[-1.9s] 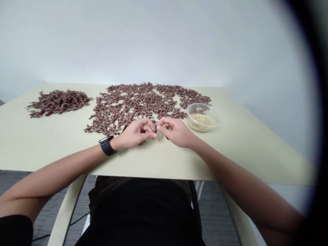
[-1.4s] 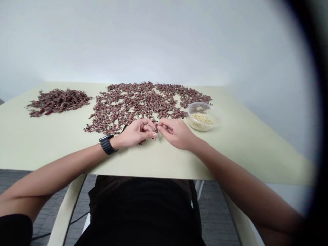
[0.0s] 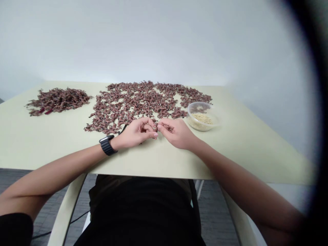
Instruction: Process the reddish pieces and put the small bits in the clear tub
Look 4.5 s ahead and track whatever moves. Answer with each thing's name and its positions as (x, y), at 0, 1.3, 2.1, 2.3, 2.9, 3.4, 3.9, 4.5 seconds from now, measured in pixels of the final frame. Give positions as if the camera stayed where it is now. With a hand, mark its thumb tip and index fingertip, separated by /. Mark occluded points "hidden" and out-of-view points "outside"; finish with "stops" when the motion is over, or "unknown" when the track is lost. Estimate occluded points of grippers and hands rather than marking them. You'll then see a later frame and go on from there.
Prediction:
right hand: (160, 128)/(163, 133) (158, 128)/(161, 132) (160, 131)/(164, 136) (160, 129)/(165, 135) (160, 134)/(164, 137) (159, 131)/(162, 135) (157, 134)/(160, 138) (159, 130)/(163, 136)

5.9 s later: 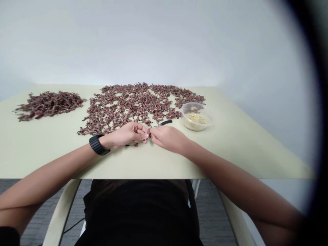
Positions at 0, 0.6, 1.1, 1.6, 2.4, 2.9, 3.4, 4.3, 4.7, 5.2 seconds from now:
small reddish beaded piece: (149, 135) (150, 137) (148, 124) (149, 124) (148, 126) (148, 126) (148, 129) (148, 128) (148, 129) (148, 131)
left hand: (151, 137)/(149, 137) (152, 141)/(150, 140) (149, 128)/(148, 127) (148, 124)/(146, 127) (148, 126)/(147, 129) (147, 128)/(146, 130) (145, 131)/(147, 130) (147, 129)/(145, 133) (146, 130)/(145, 134) (145, 136)/(144, 138)
right hand: (153, 136)/(155, 138) (152, 140)/(156, 143) (150, 128)/(147, 119) (149, 130)/(150, 123) (149, 132)/(147, 125) (149, 132)/(147, 125) (147, 132)/(145, 128) (149, 132)/(145, 127) (146, 135)/(145, 129) (146, 135)/(144, 131)

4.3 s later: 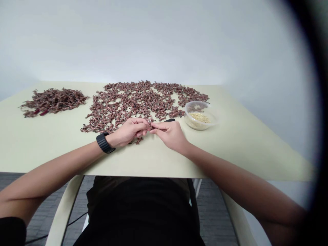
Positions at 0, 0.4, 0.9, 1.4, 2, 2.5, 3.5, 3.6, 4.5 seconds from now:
left hand: (149, 127)/(148, 131) (148, 128)/(148, 132) (147, 134)/(146, 136) (149, 124)/(148, 129) (151, 127)/(148, 132) (151, 124)/(147, 128) (148, 125)/(149, 125) (147, 125)/(150, 125) (149, 133)/(150, 132)

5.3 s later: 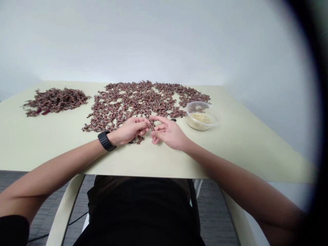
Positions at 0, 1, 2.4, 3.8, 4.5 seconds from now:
left hand: (151, 125)/(149, 128) (150, 133)/(150, 135) (151, 129)/(150, 131) (152, 128)/(150, 129) (151, 127)/(151, 127)
right hand: (150, 134)/(149, 117) (152, 139)/(152, 137) (149, 136)/(149, 133) (149, 134)/(146, 130) (151, 133)/(148, 130)

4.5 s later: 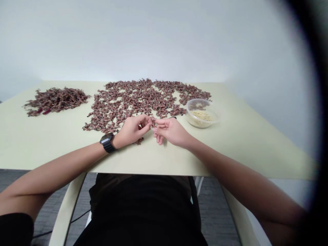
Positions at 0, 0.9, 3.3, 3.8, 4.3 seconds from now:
small reddish beaded piece: hidden hidden hidden (127, 111) (119, 97)
left hand: (151, 125)/(151, 126) (152, 127)/(151, 128) (125, 111)/(127, 106) (129, 113)/(130, 111) (121, 96)/(122, 100)
right hand: (151, 131)/(148, 128) (150, 133)/(153, 134) (196, 115)/(196, 116) stops

